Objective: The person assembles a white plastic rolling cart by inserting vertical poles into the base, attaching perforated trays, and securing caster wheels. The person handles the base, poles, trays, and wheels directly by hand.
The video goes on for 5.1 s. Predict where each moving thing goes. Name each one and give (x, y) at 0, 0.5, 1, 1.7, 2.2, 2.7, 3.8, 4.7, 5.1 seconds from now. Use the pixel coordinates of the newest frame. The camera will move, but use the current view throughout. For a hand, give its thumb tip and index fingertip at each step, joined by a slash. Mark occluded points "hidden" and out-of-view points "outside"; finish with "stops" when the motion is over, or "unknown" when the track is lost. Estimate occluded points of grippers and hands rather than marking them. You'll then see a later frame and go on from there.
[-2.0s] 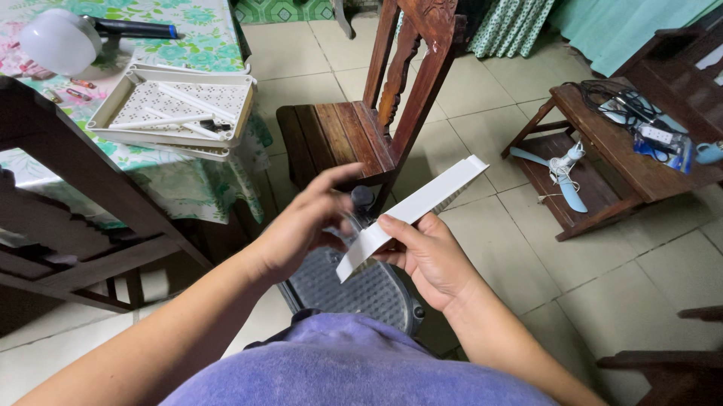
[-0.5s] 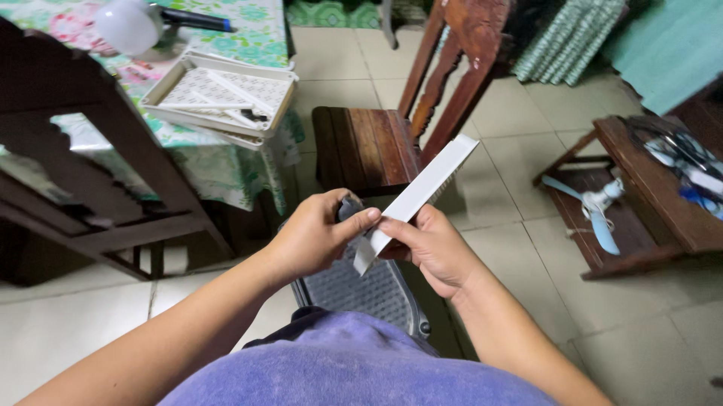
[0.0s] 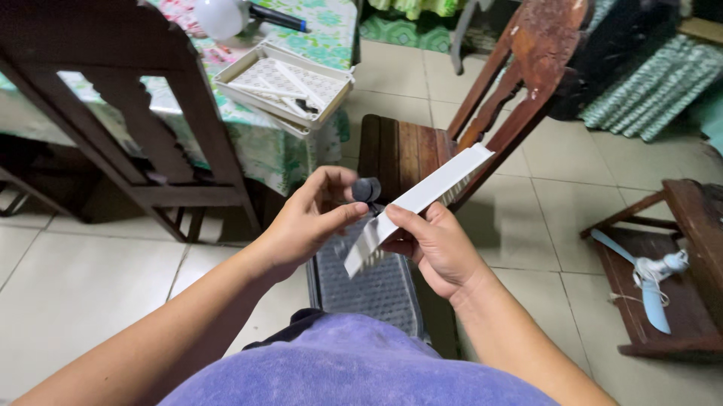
white perforated plastic tray: (418, 208) (425, 217) (394, 271) (449, 256) (465, 262) (443, 256) (406, 234) (383, 223) (405, 238)
black caster wheel: (366, 189) (363, 217) (369, 221) (330, 215) (310, 211) (312, 176) (298, 92) (296, 83) (296, 83)
black caster wheel: hidden hidden (316, 334) (360, 318) (390, 308) (364, 292) (326, 241) hidden hidden
left hand: (359, 205)/(354, 188) (352, 197)/(352, 204) (402, 213)/(389, 232) (357, 201)/(360, 202) (308, 187)/(309, 202) (311, 175)/(304, 172) (291, 95)/(286, 82) (334, 254)/(354, 232) (347, 234)/(345, 225)
right hand: (394, 208)/(388, 210) (397, 226)/(389, 228) (398, 245)/(408, 267) (393, 283)/(390, 302) (418, 274)/(410, 296) (403, 256)/(399, 279) (385, 221)/(384, 241) (453, 195)/(449, 229) (520, 222)/(482, 244)

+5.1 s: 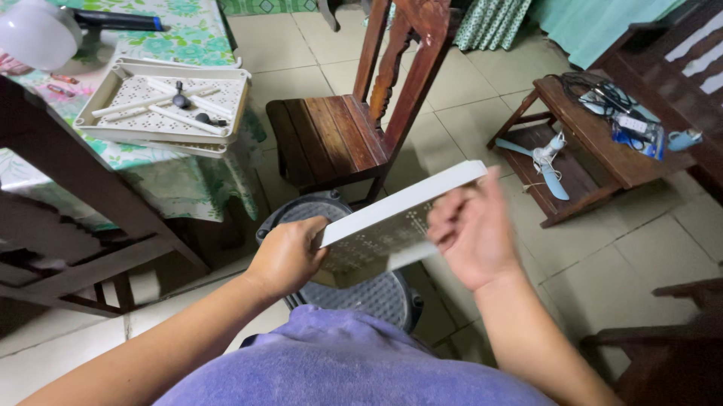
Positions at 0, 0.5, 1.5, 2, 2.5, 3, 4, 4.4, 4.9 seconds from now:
white perforated plastic tray: (390, 229) (438, 247) (429, 243) (432, 245) (431, 250) (435, 247) (439, 238) (440, 244) (455, 233)
black caster wheel: hidden hidden (430, 218) (413, 232) (437, 205) (426, 212) (426, 208) (432, 201) (438, 194)
black caster wheel: hidden hidden hidden hidden (357, 283) (355, 294) (357, 293) (356, 293) (370, 261)
left hand: (327, 248)/(321, 239) (404, 241)/(408, 213) (437, 233)/(433, 210) (421, 220)/(412, 243) (443, 227)/(441, 196) (447, 217)/(442, 212) (457, 214)/(447, 207) (455, 212)/(428, 218) (410, 161)/(418, 174)
right hand: (492, 175)/(465, 207) (435, 226)/(428, 237) (454, 220)/(438, 227) (435, 225)/(419, 233) (463, 224)/(446, 238) (449, 239)/(434, 248) (463, 228)/(441, 231) (445, 234)/(435, 244) (462, 220)/(452, 232)

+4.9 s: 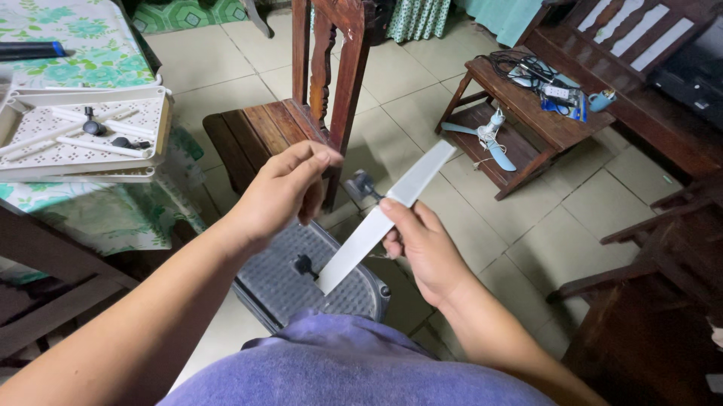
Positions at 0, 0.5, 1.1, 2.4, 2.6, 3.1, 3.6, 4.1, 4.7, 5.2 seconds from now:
white perforated plastic tray: (384, 220) (381, 225) (378, 234) (365, 215) (360, 220) (344, 229) (336, 242) (299, 251) (270, 244) (261, 235)
black caster wheel: (360, 184) (359, 185) (365, 187) (316, 191) (310, 193) (293, 187) (178, 177) (136, 177) (87, 150) (41, 160)
black caster wheel: (303, 265) (303, 267) (301, 280) (291, 276) (282, 282) (262, 287) (254, 290) (223, 281) (194, 260) (187, 244)
left hand: (323, 156)/(337, 167) (332, 166)/(337, 154) (323, 172)/(327, 154) (339, 187)/(334, 193) (332, 192)/(327, 197) (318, 192)/(312, 199) (164, 160)/(181, 179) (156, 179)/(150, 178) (93, 158)/(84, 153) (133, 178)/(144, 179)
right hand: (387, 206)/(382, 219) (392, 196)/(389, 214) (389, 205)/(384, 224) (343, 212)/(342, 223) (337, 215)/(336, 228) (323, 211)/(320, 224) (355, 208)/(348, 234) (352, 197)/(338, 218) (329, 191)/(318, 213) (322, 183)/(309, 203)

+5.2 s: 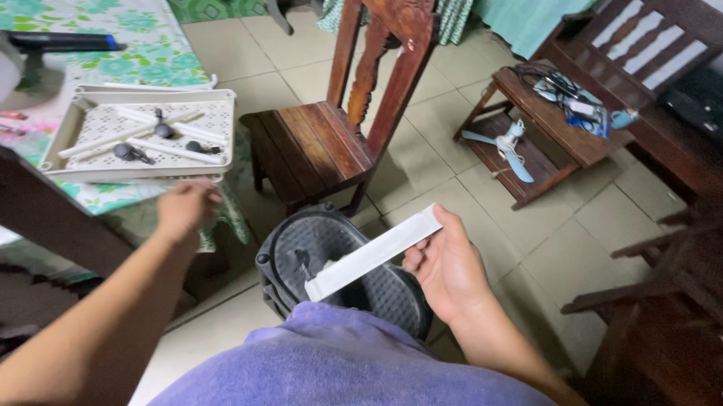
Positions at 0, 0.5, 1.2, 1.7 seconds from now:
white perforated plastic tray: (374, 254) (353, 249) (431, 264) (488, 264)
black caster wheel: (303, 259) (290, 230) (421, 238) (487, 228)
left hand: (207, 184)/(215, 185) (312, 236)/(308, 224) (416, 237)/(418, 230) (460, 243)/(463, 221)
right hand: (440, 207)/(423, 224) (435, 189)/(421, 212) (441, 261)/(432, 271) (489, 254)/(481, 272)

